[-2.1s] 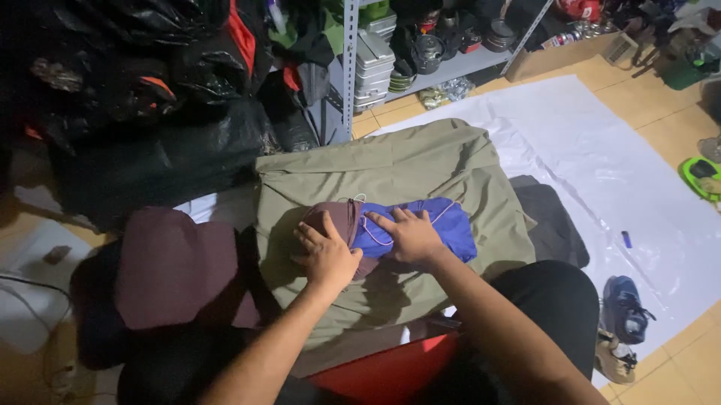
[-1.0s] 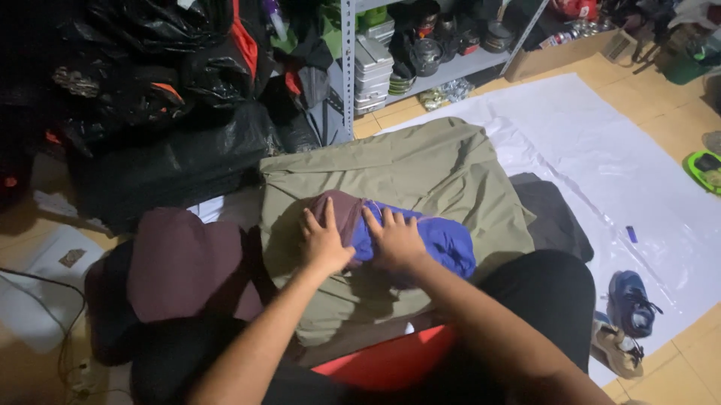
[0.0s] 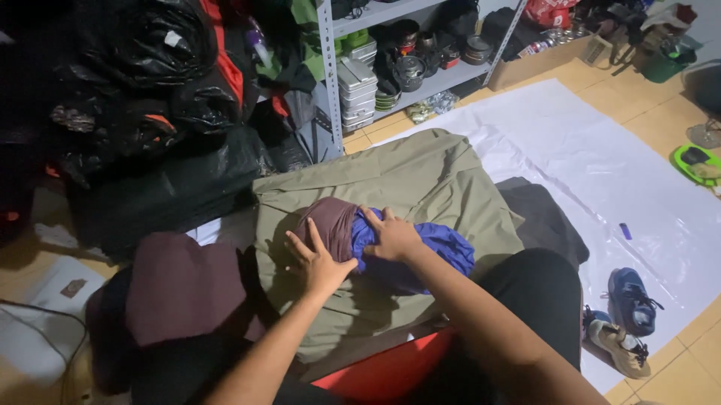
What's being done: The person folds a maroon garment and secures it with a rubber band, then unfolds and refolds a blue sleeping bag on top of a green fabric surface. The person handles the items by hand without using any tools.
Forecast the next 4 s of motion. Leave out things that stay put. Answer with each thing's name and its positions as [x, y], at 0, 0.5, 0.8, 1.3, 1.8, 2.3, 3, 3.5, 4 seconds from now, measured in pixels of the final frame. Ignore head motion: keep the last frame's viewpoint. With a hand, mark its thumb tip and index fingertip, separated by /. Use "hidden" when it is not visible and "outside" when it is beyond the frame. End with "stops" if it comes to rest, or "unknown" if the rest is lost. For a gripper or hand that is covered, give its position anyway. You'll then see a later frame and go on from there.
rolled blue sleeping bag: [410, 246] [396, 260] [397, 262] [398, 261] [398, 258] [397, 257] [405, 242] [396, 252] [389, 251]
maroon drawstring stuff sack: [329, 225] [329, 223] [328, 223] [331, 220] [330, 222] [321, 254] [332, 233] [321, 257] [320, 266]
left hand: [356, 262]/[310, 219] [316, 249]/[317, 219] [315, 245]/[319, 226] [322, 235]/[327, 228] [326, 232]/[321, 215] [316, 237]/[316, 232] [338, 245]/[333, 222] [311, 238]/[319, 229] [325, 232]/[319, 230]
right hand: [364, 252]/[365, 208] [372, 260]/[359, 235] [371, 264]/[361, 233] [369, 274]/[357, 234] [370, 279]/[353, 238] [371, 271]/[341, 247] [377, 279]/[357, 260] [382, 278]/[356, 270] [378, 286]/[355, 243]

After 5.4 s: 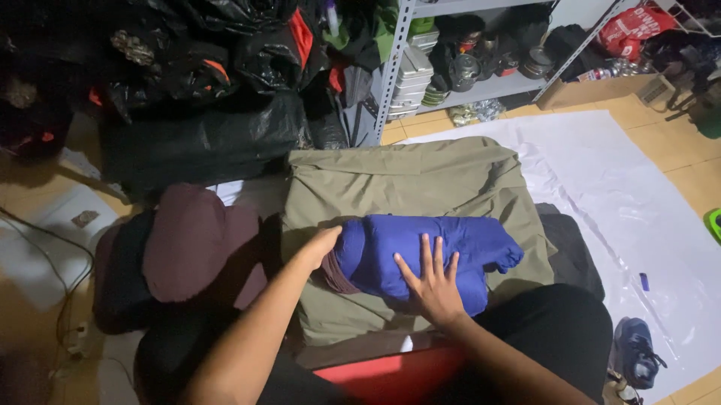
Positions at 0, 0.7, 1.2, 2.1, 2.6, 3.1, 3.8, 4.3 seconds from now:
rolled blue sleeping bag: [424, 258] [462, 168] [474, 172] stops
maroon drawstring stuff sack: [336, 266] [353, 252] [360, 254] [423, 229] [400, 225] [402, 232] [406, 235] [404, 247]
left hand: [346, 227]/[343, 235] [348, 237]/[343, 226] [356, 243]/[351, 229] [357, 200]/[350, 178] [343, 238]/[314, 219] [376, 248]/[374, 216] [344, 225]/[344, 224] [321, 207]/[321, 205]
right hand: [409, 290]/[395, 253] [467, 164]/[489, 149] [477, 188]/[469, 200] [502, 202]/[498, 213] [476, 241]/[466, 249] [441, 252]/[438, 247] [452, 231]/[466, 223] [481, 235]/[484, 218]

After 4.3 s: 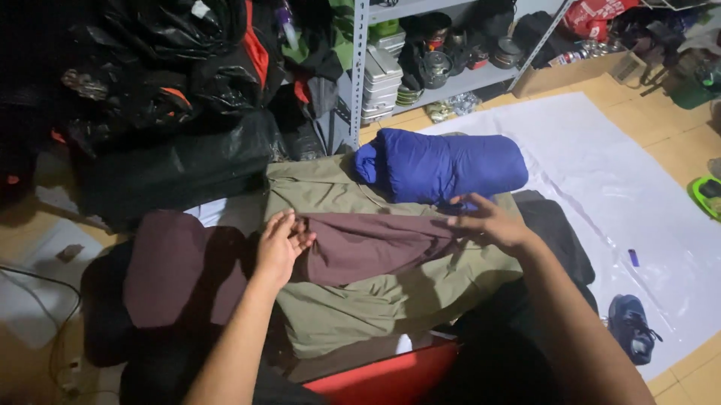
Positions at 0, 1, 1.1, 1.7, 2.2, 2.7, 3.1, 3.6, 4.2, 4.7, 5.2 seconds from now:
maroon drawstring stuff sack: [377, 244] [339, 226] [339, 233] [338, 248] [338, 235] [333, 249] [321, 243] [348, 247] [337, 241] [337, 244] [343, 240]
left hand: [290, 214]/[290, 212] [247, 216]/[249, 218] [255, 221]/[254, 224] [291, 229]/[280, 228] [265, 216]/[260, 216] [267, 230]/[261, 234] [244, 227]/[244, 234] [318, 229]/[302, 215] [486, 226]/[482, 209] [463, 216]/[461, 223] [493, 215]/[486, 200]
right hand: [451, 223]/[454, 205] [554, 177]/[546, 183] [571, 173]/[566, 181] [427, 236]/[422, 222] [502, 209]/[497, 213] [513, 211]/[516, 206] [532, 216]/[536, 214] [501, 215]/[504, 203] [495, 212]/[494, 206] [509, 193]/[511, 191] [500, 204]/[504, 196]

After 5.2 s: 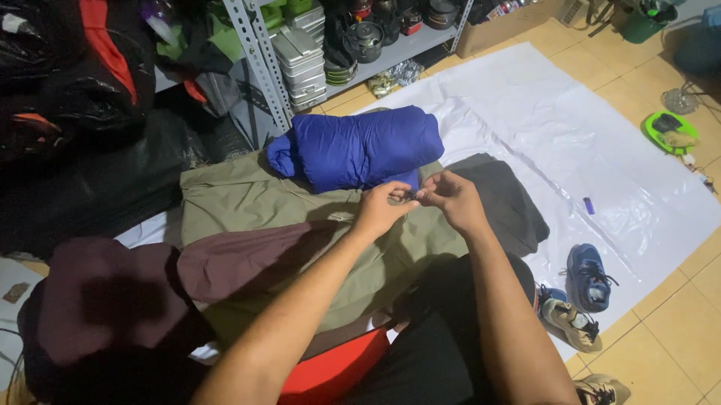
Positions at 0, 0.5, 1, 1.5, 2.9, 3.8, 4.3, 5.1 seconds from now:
maroon drawstring stuff sack: [255, 259] [254, 259] [269, 253] [279, 253] [328, 250] [282, 249] [291, 267] [323, 241]
left hand: [415, 206]/[408, 190] [361, 212]/[361, 198] [357, 229]/[357, 213] [359, 231]/[356, 218] [302, 235]/[290, 215] [207, 259]/[191, 247] [234, 266]/[224, 269] [236, 262]/[233, 256]
right hand: [420, 194]/[424, 185] [479, 170]/[486, 166] [394, 205]/[398, 183] [370, 218]/[374, 224] [383, 204]/[390, 204] [398, 209]/[394, 211] [359, 250]/[375, 233] [388, 225]/[394, 220]

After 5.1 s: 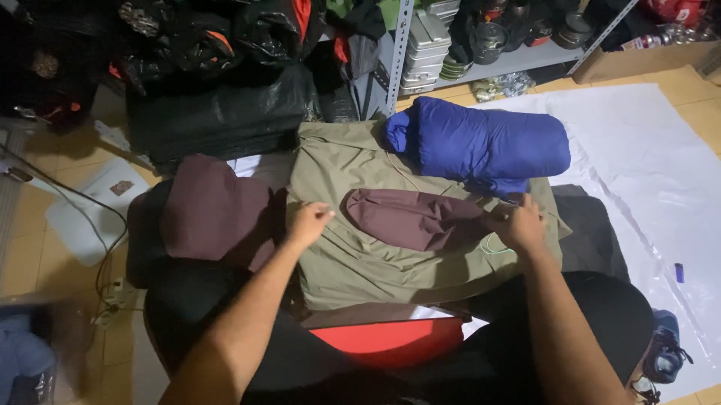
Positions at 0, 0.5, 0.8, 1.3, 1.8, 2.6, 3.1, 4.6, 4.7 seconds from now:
maroon drawstring stuff sack: [415, 218] [420, 218] [417, 201] [403, 220] [394, 210] [401, 216] [393, 218] [384, 231] [383, 231]
left hand: [331, 212]/[327, 206] [361, 209]/[353, 204] [337, 182]/[331, 182] [336, 211]/[334, 202] [324, 195]/[322, 189] [320, 208]/[320, 201] [313, 211]/[313, 202] [346, 237]/[336, 237] [347, 229]/[342, 219]
right hand: [485, 221]/[491, 218] [485, 222]/[489, 214] [500, 210]/[509, 212] [484, 207]/[489, 205] [483, 213]/[479, 205] [486, 223]/[487, 215] [479, 220]/[479, 220] [444, 235]/[452, 224] [441, 234]/[440, 219]

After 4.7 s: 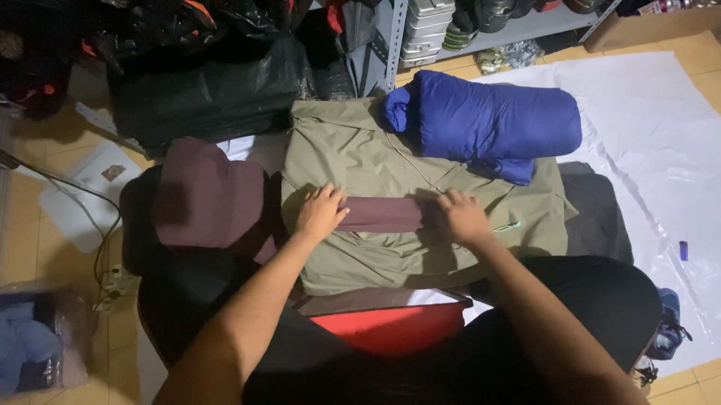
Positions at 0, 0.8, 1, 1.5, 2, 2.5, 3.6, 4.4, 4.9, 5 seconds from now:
maroon drawstring stuff sack: [383, 214] [391, 191] [391, 194] [390, 199] [390, 212] [394, 217] [402, 221] [391, 224] [380, 221] [372, 224]
left hand: [346, 211]/[340, 202] [329, 178]/[322, 170] [327, 178]/[319, 170] [331, 202]/[320, 179] [318, 205]/[322, 197] [344, 212]/[344, 211] [350, 230]/[345, 219] [338, 229]/[331, 212] [328, 220]/[329, 208] [322, 220]/[321, 212]
right hand: [444, 217]/[442, 200] [465, 191]/[469, 188] [468, 201]/[469, 190] [468, 206]/[471, 200] [462, 219]/[466, 213] [461, 218]/[455, 210] [374, 245]/[385, 214] [376, 257]/[389, 231] [438, 232]/[446, 221] [446, 230]/[452, 224]

